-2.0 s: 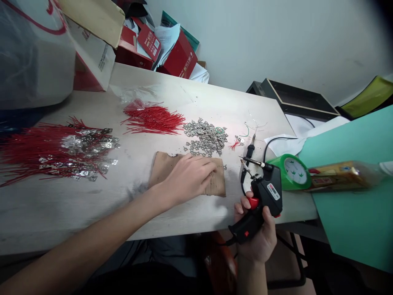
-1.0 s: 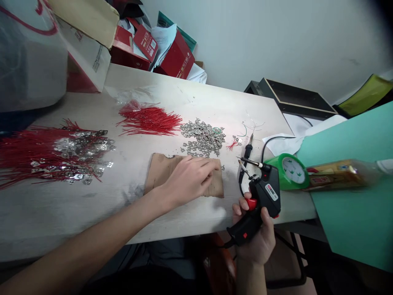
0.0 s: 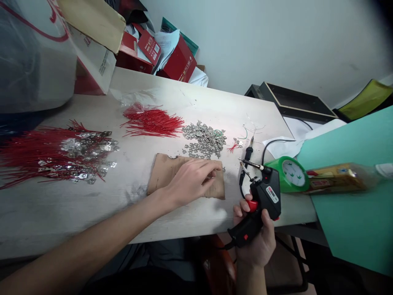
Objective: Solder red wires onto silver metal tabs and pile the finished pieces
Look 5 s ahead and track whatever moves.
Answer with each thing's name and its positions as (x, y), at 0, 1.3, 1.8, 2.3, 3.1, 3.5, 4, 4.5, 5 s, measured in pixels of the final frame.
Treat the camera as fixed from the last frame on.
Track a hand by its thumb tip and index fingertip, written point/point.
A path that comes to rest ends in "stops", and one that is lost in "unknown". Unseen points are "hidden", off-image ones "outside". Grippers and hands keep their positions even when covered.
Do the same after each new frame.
black and red soldering gun: (265, 197) hidden (264, 196) (262, 195) (267, 208) (267, 206) (262, 208) (256, 193) (249, 186)
single red wire: hidden hidden hidden (171, 133) (184, 156) (192, 171) (197, 174) hidden hidden
left hand: (213, 177)/(222, 172) (154, 123)/(154, 122) (147, 122)/(153, 124) (166, 140)/(167, 139) (202, 186)/(202, 187) (189, 175)/(188, 174) (189, 178)/(191, 178) (195, 188)/(196, 189) (194, 187)/(195, 189)

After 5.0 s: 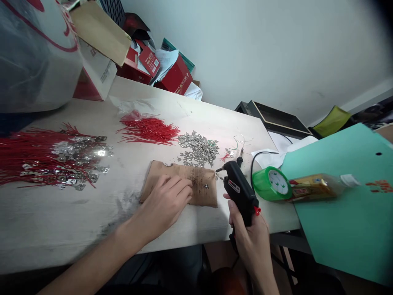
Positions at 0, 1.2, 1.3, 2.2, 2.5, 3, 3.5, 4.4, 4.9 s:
black and red soldering gun: (240, 193) (251, 214) (252, 215) (250, 218) (265, 217) (341, 220) (305, 195) (306, 193) (308, 194)
black pencil soldering iron: (239, 160) (239, 160) (239, 160) (239, 160) (239, 160) (241, 160) (245, 189) stops
single red wire: hidden (201, 189) (202, 189) (205, 188) (199, 184) (188, 189) stops
left hand: (188, 195)/(189, 197) (197, 193)/(194, 195) (197, 191)/(195, 194) (199, 189)/(198, 192) (194, 183)/(194, 185) (247, 174)/(241, 173) (239, 206)/(236, 214) stops
right hand: (232, 200)/(228, 194) (247, 224)/(238, 218) (248, 224)/(238, 217) (244, 229)/(236, 219) (261, 230)/(249, 220) (323, 225)/(312, 214) (295, 200)/(284, 189) (299, 202)/(278, 190) (300, 203)/(282, 191)

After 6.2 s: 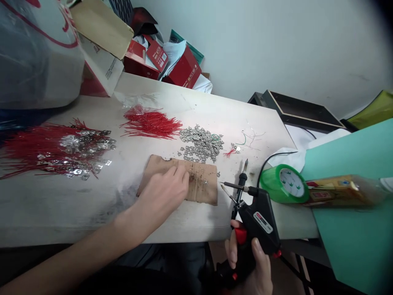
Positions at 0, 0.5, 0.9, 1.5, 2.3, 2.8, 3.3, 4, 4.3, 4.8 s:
black and red soldering gun: (259, 224) (246, 220) (266, 217) (247, 222) (249, 223) (246, 223) (242, 226) (239, 225) stops
left hand: (169, 181)/(178, 186) (176, 184)/(176, 189) (189, 184)/(193, 186) (193, 183)/(196, 185) stops
right hand: (255, 236)/(234, 221) (238, 233)/(227, 221) (258, 227)/(244, 214) (236, 236)/(230, 222) (237, 235)/(229, 221) (234, 231)/(227, 221) (228, 235)/(223, 223) (228, 236)/(221, 226) stops

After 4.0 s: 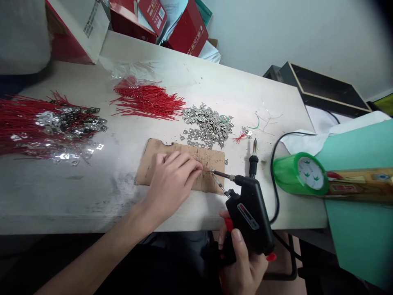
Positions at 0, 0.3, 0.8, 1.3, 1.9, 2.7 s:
black and red soldering gun: (249, 217) (249, 217) (248, 216) (287, 213) (267, 205) (267, 213)
single red wire: (205, 170) (205, 170) (205, 170) (219, 200) (204, 226) (203, 169)
left hand: (199, 168)/(201, 172) (200, 168)/(200, 172) (199, 168)/(200, 172) (208, 201)/(214, 204) (191, 226)/(196, 235) (197, 169)/(197, 171)
right hand: (237, 229)/(228, 216) (236, 228)/(228, 217) (235, 227)/(227, 215) (228, 217)/(240, 210) (213, 223)/(223, 205) (249, 224)/(236, 211)

